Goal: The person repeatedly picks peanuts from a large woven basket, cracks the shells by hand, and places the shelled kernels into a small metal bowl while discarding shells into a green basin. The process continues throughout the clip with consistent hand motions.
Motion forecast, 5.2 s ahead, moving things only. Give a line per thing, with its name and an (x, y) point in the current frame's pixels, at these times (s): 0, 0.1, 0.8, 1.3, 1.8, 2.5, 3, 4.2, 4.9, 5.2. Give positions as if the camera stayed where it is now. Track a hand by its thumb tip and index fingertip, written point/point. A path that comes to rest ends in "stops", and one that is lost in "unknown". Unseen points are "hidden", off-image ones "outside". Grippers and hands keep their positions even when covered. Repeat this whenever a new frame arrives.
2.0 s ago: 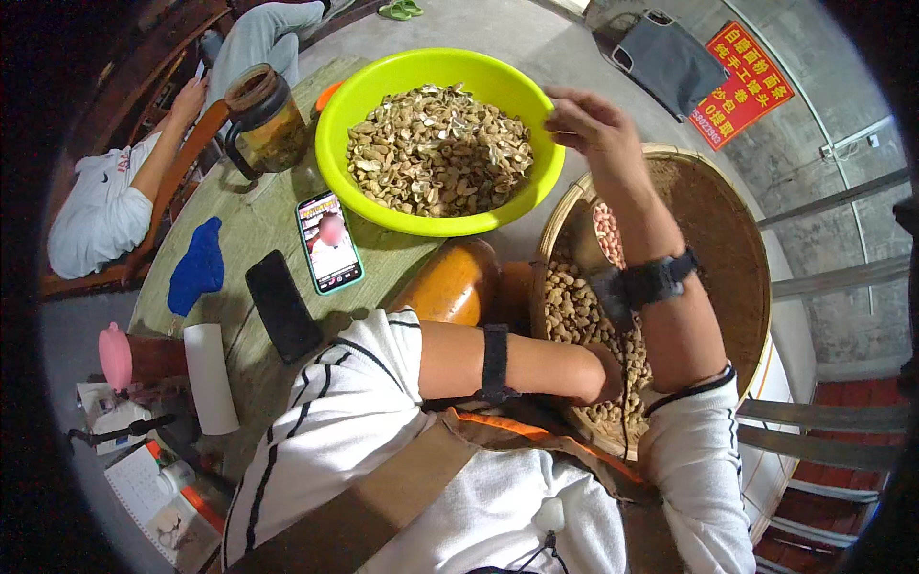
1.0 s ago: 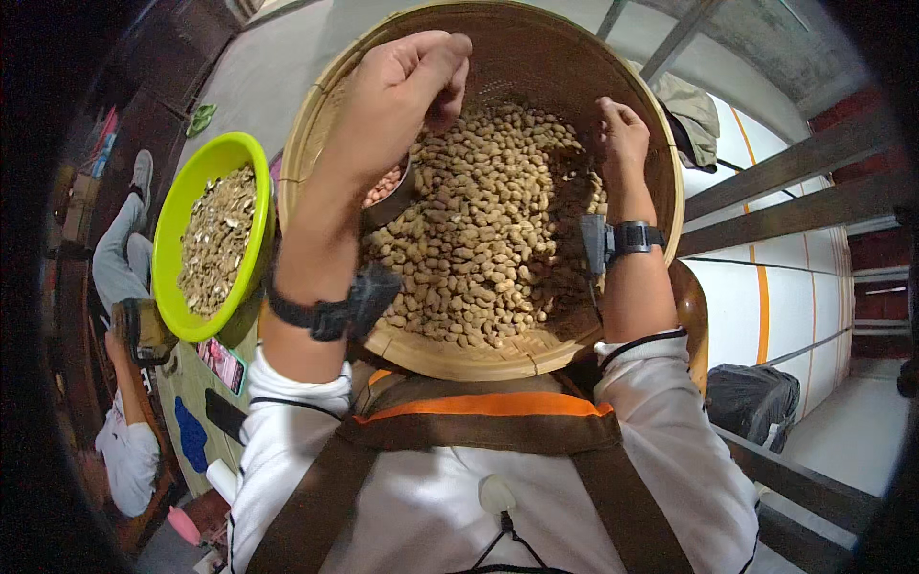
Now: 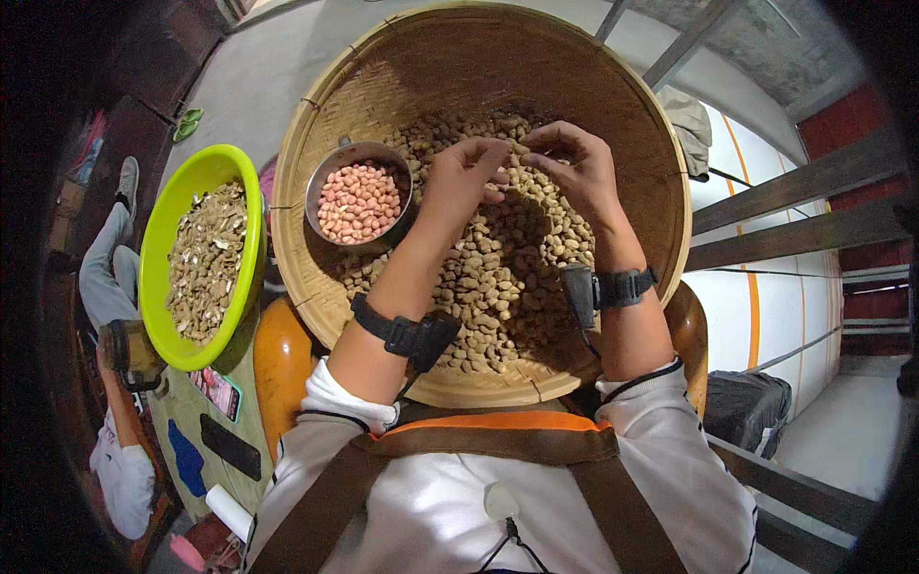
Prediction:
peanut in shell: (520, 148) (515, 153) (515, 137) (513, 150) (502, 154) (502, 153) (498, 158) (501, 155) hidden hidden
left hand: (504, 146)/(508, 153) (506, 150)/(509, 158) (503, 146)/(499, 128) (525, 161)/(523, 141) (500, 145)/(511, 156) (497, 140)/(510, 154) (494, 147)/(495, 162) (501, 154)/(496, 144) (515, 181)/(512, 152) (501, 159)/(501, 164)
right hand: (529, 155)/(531, 138) (522, 163)/(525, 143) (519, 151)/(516, 138) (516, 154)/(512, 139) (507, 158)/(506, 149) (504, 160)/(505, 150) (501, 163)/(501, 160) (513, 154)/(499, 147) (449, 77)/(404, 82) (551, 68)/(539, 62)

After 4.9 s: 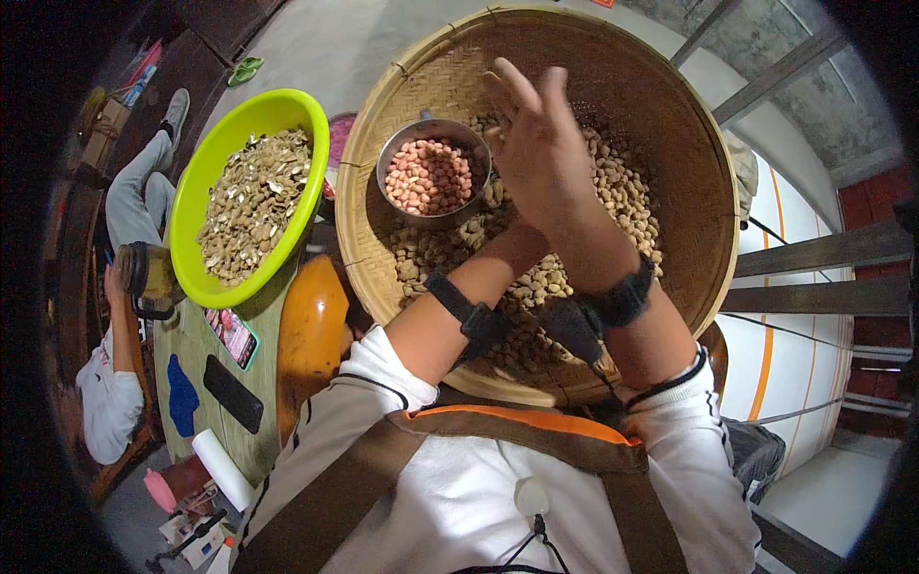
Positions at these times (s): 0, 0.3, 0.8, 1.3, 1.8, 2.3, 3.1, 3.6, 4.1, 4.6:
left hand: (582, 191)/(585, 163) (573, 167)/(570, 171) (538, 138)/(549, 143) (537, 137)/(552, 145) (532, 131)/(548, 140) (534, 130)/(552, 131) (547, 131)/(553, 132) (557, 141)/(563, 146) (549, 136)/(559, 143) (560, 145)/(567, 157)
right hand: (558, 78)/(504, 72) (640, 93)/(629, 84) (657, 154)/(664, 154) (633, 172)/(650, 155) (592, 170)/(584, 148) (636, 157)/(640, 163) (557, 220)/(565, 198) (585, 174)/(584, 158) (561, 213)/(557, 190) (581, 170)/(588, 157)

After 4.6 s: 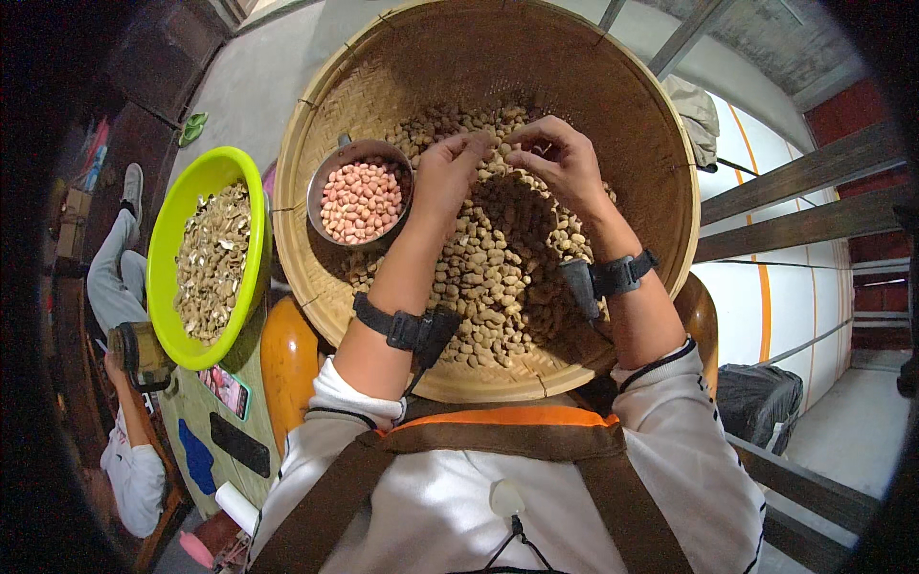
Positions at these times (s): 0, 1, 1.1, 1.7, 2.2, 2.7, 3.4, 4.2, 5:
peanut in shell: hidden hidden hidden hidden hidden hidden hidden (552, 166) (514, 152)
left hand: (482, 134)/(494, 144) (516, 153)/(507, 125) (520, 155)/(513, 127) (505, 143)/(510, 143) (473, 136)/(498, 140) (461, 136)/(494, 135) (466, 142)/(488, 138) (446, 139)/(466, 136) (506, 161)/(499, 146)
right hand: (510, 153)/(515, 137) (513, 146)/(511, 130) (513, 147)/(511, 133) (512, 154)/(507, 134) (506, 147)/(501, 137) (417, 163)/(402, 143) (507, 153)/(484, 130) (550, 171)/(557, 159) (522, 153)/(516, 150)

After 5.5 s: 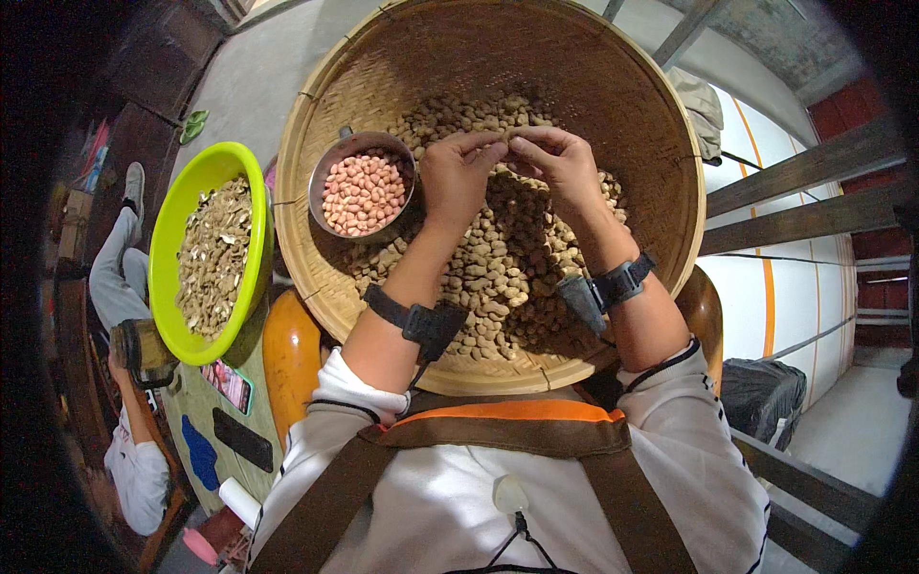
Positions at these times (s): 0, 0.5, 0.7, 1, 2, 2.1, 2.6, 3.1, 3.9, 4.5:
left hand: (501, 145)/(495, 138) (491, 130)/(498, 131) (466, 118)/(468, 116) (362, 147)/(353, 144) (406, 130)/(429, 142) (436, 149)/(447, 154) (467, 208)/(460, 203) (469, 208)/(480, 199) (466, 206)/(468, 198) (402, 150)/(400, 148)
right hand: (516, 140)/(510, 134) (523, 131)/(510, 125) (532, 125)/(520, 121) (526, 128)/(514, 123) (642, 92)/(621, 93) (651, 97)/(626, 97) (634, 93)/(611, 94) (630, 92)/(606, 94) stops

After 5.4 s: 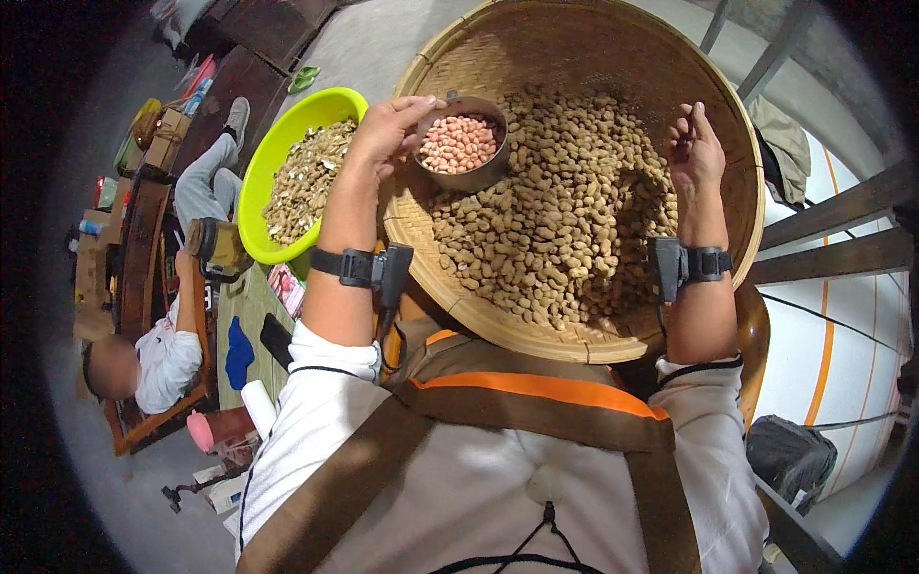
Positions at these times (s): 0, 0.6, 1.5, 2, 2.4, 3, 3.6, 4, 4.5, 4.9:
peanut in shell: hidden hidden hidden hidden hidden hidden (601, 115) (599, 129) (591, 138) (572, 140)
left hand: (431, 101)/(441, 107) (324, 135)/(321, 132) (466, 131)/(466, 119) (312, 133)/(307, 117) (575, 106)/(572, 102) (634, 197)/(641, 189) (596, 127)/(594, 114) (595, 132)/(600, 124) (590, 138)/(596, 131) (574, 141)/(587, 131)
right hand: (700, 103)/(680, 105) (698, 102)/(680, 106) (698, 105)/(679, 108) (705, 107)/(697, 105) (732, 117)/(716, 117) (743, 116)/(726, 110) (618, 121)/(610, 117) (598, 138)/(603, 133) (579, 146)/(586, 121) (574, 140)/(574, 128)

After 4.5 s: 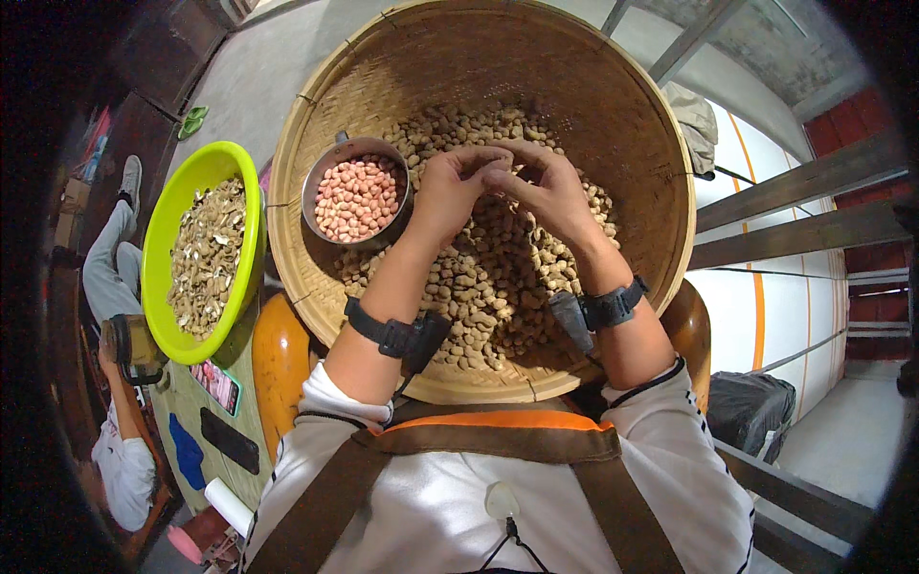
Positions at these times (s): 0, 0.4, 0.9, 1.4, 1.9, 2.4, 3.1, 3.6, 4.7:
peanut in shell: (503, 165) (481, 171) (505, 164) (496, 166) (502, 161) (504, 159) (496, 162) (496, 151) (495, 153)
left hand: (501, 166)/(506, 156) (484, 171)/(496, 158) (499, 162)/(495, 154) (480, 157)/(483, 151) (509, 173)/(508, 154) (498, 157)/(506, 167) (492, 153)/(499, 165) (460, 149)/(476, 147) (488, 160)/(494, 158)
right hand: (491, 179)/(494, 146) (484, 173)/(482, 156) (502, 166)/(505, 148) (503, 171)/(502, 155) (507, 162)/(507, 150) (510, 165)/(507, 157) (500, 164)/(499, 156) (504, 157)/(505, 140) (510, 159)/(508, 142)

